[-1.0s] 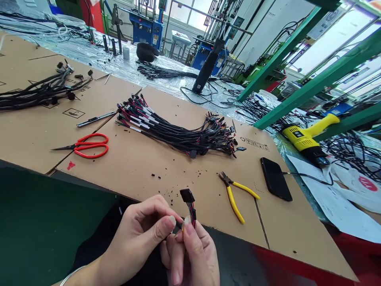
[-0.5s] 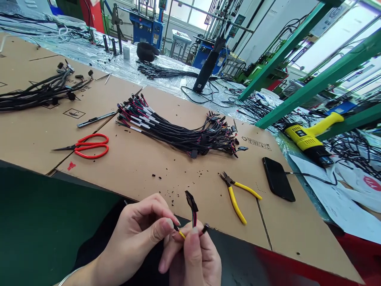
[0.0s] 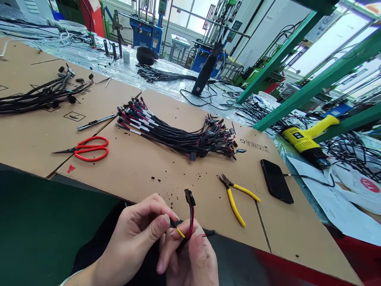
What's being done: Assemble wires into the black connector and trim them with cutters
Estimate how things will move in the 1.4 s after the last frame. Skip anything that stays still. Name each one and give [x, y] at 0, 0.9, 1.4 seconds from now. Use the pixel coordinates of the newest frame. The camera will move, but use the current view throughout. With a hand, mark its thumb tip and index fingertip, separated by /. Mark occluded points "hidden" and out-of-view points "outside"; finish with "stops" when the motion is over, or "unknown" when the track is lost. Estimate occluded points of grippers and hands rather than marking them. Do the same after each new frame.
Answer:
wire harness with black connector: [188, 222] [158, 216] [178, 231]
left hand: [174, 213]/[176, 223] [161, 237]/[158, 233] [186, 214]/[172, 220]

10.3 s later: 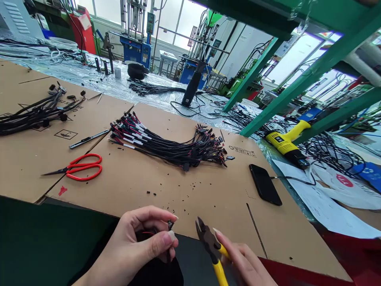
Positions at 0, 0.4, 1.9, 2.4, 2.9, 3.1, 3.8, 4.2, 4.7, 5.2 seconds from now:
wire harness with black connector: [168, 238] [167, 243] [176, 257] [179, 259] [175, 259] [175, 255] [161, 261] [167, 259] [176, 266] [167, 268]
left hand: [179, 230]/[176, 221] [186, 238]/[182, 229] [176, 245]/[173, 255] [171, 245]/[184, 256] [174, 244]/[175, 247] [167, 234]/[165, 234] [184, 227]/[171, 236] [186, 226]/[176, 239] [186, 238]/[190, 246] [163, 251]/[165, 259]

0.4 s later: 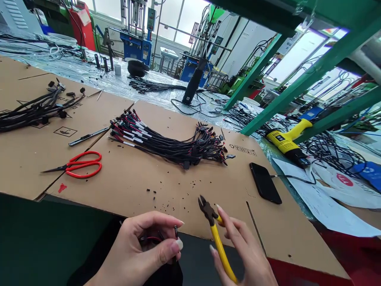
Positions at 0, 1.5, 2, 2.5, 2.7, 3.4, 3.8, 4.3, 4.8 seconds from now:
wire harness with black connector: [167, 241] [176, 255] [179, 257] [175, 257] [175, 253] [162, 259] [167, 257] [176, 264] [167, 265]
left hand: [186, 236]/[182, 227] [176, 242]/[174, 252] [171, 243]/[184, 254] [174, 242]/[175, 245] [168, 232]/[165, 232] [184, 225]/[171, 234] [186, 224]/[176, 237] [187, 236]/[191, 244] [164, 249]/[165, 257]

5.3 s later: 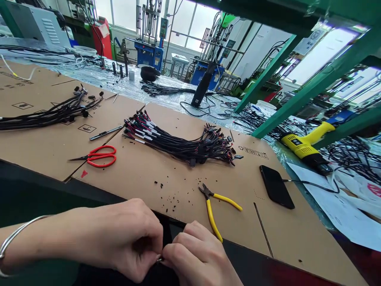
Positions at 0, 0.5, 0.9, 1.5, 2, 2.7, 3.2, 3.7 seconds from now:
wire harness with black connector: [161, 259] [167, 240] [172, 236] [167, 249] [165, 245] [172, 231] [171, 249] [166, 210]
right hand: [170, 248]/[170, 267] [176, 238]/[168, 244] [178, 234]/[176, 243] [171, 239]/[173, 251] [166, 236]/[169, 247] [173, 232]/[174, 235] [180, 243]/[173, 240] [179, 239]/[191, 230]

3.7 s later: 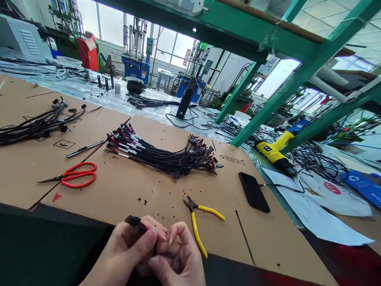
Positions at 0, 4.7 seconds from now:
yellow-handled cutters: [199, 215] [213, 230]
left hand: [152, 229]/[156, 236] [164, 225]/[159, 235]
right hand: [154, 262]/[170, 248] [210, 239]/[208, 207]

